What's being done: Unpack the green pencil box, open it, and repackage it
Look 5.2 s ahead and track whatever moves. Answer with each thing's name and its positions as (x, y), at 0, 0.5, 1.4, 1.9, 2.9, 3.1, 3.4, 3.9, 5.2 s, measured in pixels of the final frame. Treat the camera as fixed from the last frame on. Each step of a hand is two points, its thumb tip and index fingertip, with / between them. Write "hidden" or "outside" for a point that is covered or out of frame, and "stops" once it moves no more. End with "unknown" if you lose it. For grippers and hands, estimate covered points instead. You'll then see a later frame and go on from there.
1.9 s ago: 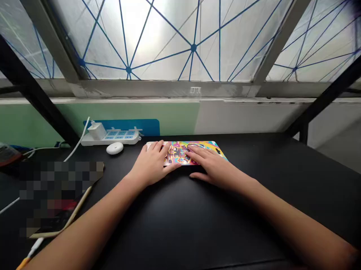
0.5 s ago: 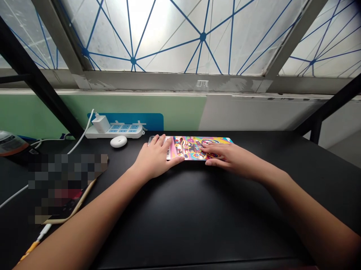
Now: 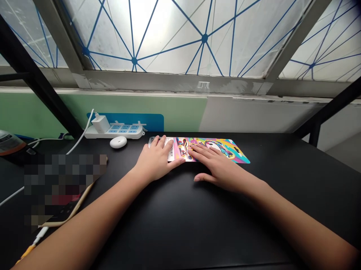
colorful cardboard backing card: (204, 150) (208, 153) (211, 152) (211, 152) (232, 155) (247, 162) (297, 187) (196, 188) (194, 188)
clear plastic blister tray: (178, 151) (182, 153) (183, 153) (184, 153) (179, 151) (176, 153) (179, 153) (184, 154) (188, 152)
left hand: (183, 159)/(172, 140) (186, 161)/(175, 142) (186, 161)/(175, 142) (185, 162)/(175, 143) (191, 163)/(184, 144) (183, 158)/(176, 144) (179, 154)/(174, 144) (184, 154)/(178, 149) (171, 155)/(162, 143)
right hand: (195, 178)/(188, 151) (204, 166)/(199, 158) (204, 179)/(196, 154) (194, 178)/(190, 151) (200, 164)/(191, 152) (222, 164)/(204, 154) (265, 173)/(242, 153) (149, 202)/(150, 189) (194, 157)/(197, 146)

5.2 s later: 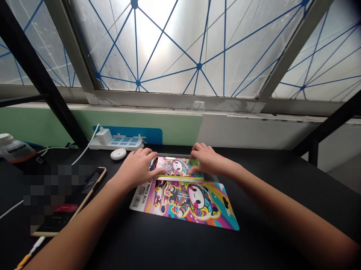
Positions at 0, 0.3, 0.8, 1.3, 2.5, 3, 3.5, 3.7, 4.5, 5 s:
green cartoon pencil box: (177, 167) (172, 166) (194, 188) (185, 205) (183, 206) (181, 210) (180, 220) (180, 228) (178, 211) (181, 155)
left hand: (166, 170)/(158, 157) (159, 166)/(155, 154) (172, 188)/(180, 178) (152, 221)/(156, 192) (147, 213)/(146, 195) (153, 229)/(138, 182) (129, 215)/(142, 189) (134, 213)/(141, 191) (141, 226)/(134, 184) (166, 163)/(157, 143)
right hand: (188, 172)/(192, 161) (194, 170)/(193, 162) (228, 203)/(220, 193) (217, 232)/(210, 201) (208, 197)/(209, 190) (173, 195)/(176, 192) (179, 207)/(181, 200) outside/(199, 265) (214, 226)/(211, 189) (204, 164)/(204, 145)

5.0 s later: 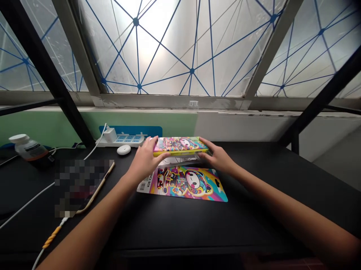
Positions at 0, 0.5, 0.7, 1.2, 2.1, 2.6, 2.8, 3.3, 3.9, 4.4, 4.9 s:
colorful cardboard backing card: (182, 183) (182, 183) (187, 181) (183, 185) (204, 190) (211, 175) (219, 171) (227, 168) (215, 171) (225, 172) (189, 170)
clear plastic blister tray: (178, 159) (178, 159) (179, 154) (164, 156) (160, 160) (160, 165) (161, 165) (161, 165) (169, 169) (184, 170) (180, 172)
green cartoon pencil box: (179, 146) (179, 155) (177, 155) (163, 155) (159, 161) (159, 164) (160, 165) (161, 165) (168, 168) (181, 170) (181, 167)
left hand: (167, 152)/(158, 136) (167, 156)/(161, 145) (178, 162)/(174, 149) (166, 157)/(160, 154) (161, 154)/(160, 158) (169, 163)/(167, 155) (169, 163)/(169, 156) (168, 164)/(169, 156) (181, 166)/(180, 160) (154, 143)/(159, 145) (161, 147)/(163, 147)
right hand: (199, 153)/(198, 138) (193, 169)/(189, 157) (185, 202)/(175, 181) (185, 181)/(184, 173) (201, 171)/(213, 174) (197, 159)/(200, 166) (205, 159)/(210, 165) (212, 156)/(215, 161) (202, 156)/(206, 162) (215, 167)/(212, 160) (164, 165)/(169, 163)

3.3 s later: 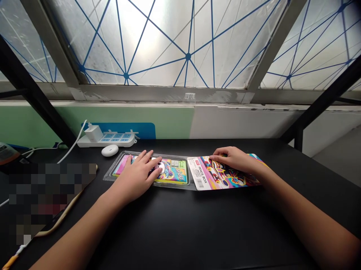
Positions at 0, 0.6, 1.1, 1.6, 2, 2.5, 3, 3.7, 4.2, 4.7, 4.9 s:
colorful cardboard backing card: (227, 172) (213, 176) (226, 176) (185, 176) (179, 174) (179, 176) (179, 178) (167, 161) (174, 167) (197, 167) (200, 167)
clear plastic blister tray: (151, 170) (160, 174) (177, 176) (172, 180) (178, 178) (176, 165) (177, 166) (167, 171) (168, 170) stops
green cartoon pencil box: (151, 169) (158, 174) (173, 176) (174, 172) (174, 170) (175, 166) (176, 166) (167, 171) hidden hidden hidden
left hand: (160, 168)/(161, 158) (174, 171)/(173, 163) (141, 145)/(148, 146) (149, 150)/(152, 148) (160, 166)/(156, 154) (164, 184)/(161, 170) (161, 174)/(158, 152) (156, 174)/(159, 167) (164, 175)/(158, 154) (162, 173)/(157, 155) (159, 169)/(157, 153)
right hand: (210, 157)/(214, 162) (199, 158)/(203, 164) (213, 170)/(210, 162) (155, 170)/(160, 167) (184, 168)/(188, 159) (187, 183)/(186, 177) (191, 168)/(190, 151) (187, 175)/(180, 167) (179, 193)/(171, 167) (179, 194)/(173, 164) (187, 183)/(173, 167)

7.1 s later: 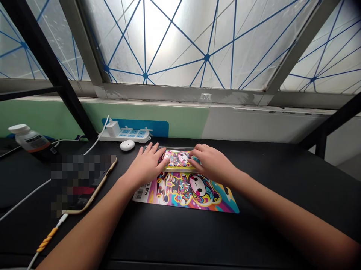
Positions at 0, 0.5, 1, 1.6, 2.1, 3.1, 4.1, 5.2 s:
green cartoon pencil box: (176, 160) (177, 159) (185, 172) (181, 192) (190, 196) (187, 197) (184, 197) (188, 194)
left hand: (169, 159)/(165, 149) (170, 159)/(166, 147) (162, 177)/(162, 163) (158, 205)/(154, 178) (161, 210)/(142, 170) (164, 210)/(154, 177) (146, 207)/(156, 181) (155, 205)/(156, 180)
right hand: (188, 159)/(189, 158) (188, 163)/(193, 153) (217, 179)/(211, 169) (212, 207)/(205, 186) (218, 162)/(218, 160) (192, 192)/(193, 183) (203, 218)/(194, 210) (226, 191)/(221, 179)

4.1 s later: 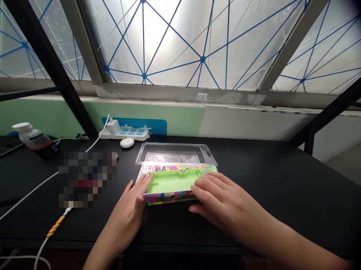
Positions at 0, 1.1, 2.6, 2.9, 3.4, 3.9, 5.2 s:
colorful cardboard backing card: (180, 177) (180, 177) (180, 177) (180, 177) (181, 179) (182, 193) (233, 164)
clear plastic blister tray: (176, 154) (176, 154) (176, 154) (168, 150) (167, 149) (168, 150) (167, 156)
green cartoon pencil box: (179, 186) (184, 185) (170, 147) (167, 151) (164, 150) (165, 151) (163, 157)
left hand: (146, 195)/(154, 174) (154, 195)/(154, 174) (157, 154)/(148, 146) (180, 145)/(170, 135) (182, 147)/(176, 138) (183, 149)/(178, 140) (185, 151)/(182, 148)
right hand: (195, 203)/(188, 196) (218, 181)/(214, 171) (190, 149)/(187, 137) (186, 160)/(184, 153) (177, 177)/(182, 167) (178, 176)/(186, 172) (209, 153)/(216, 157)

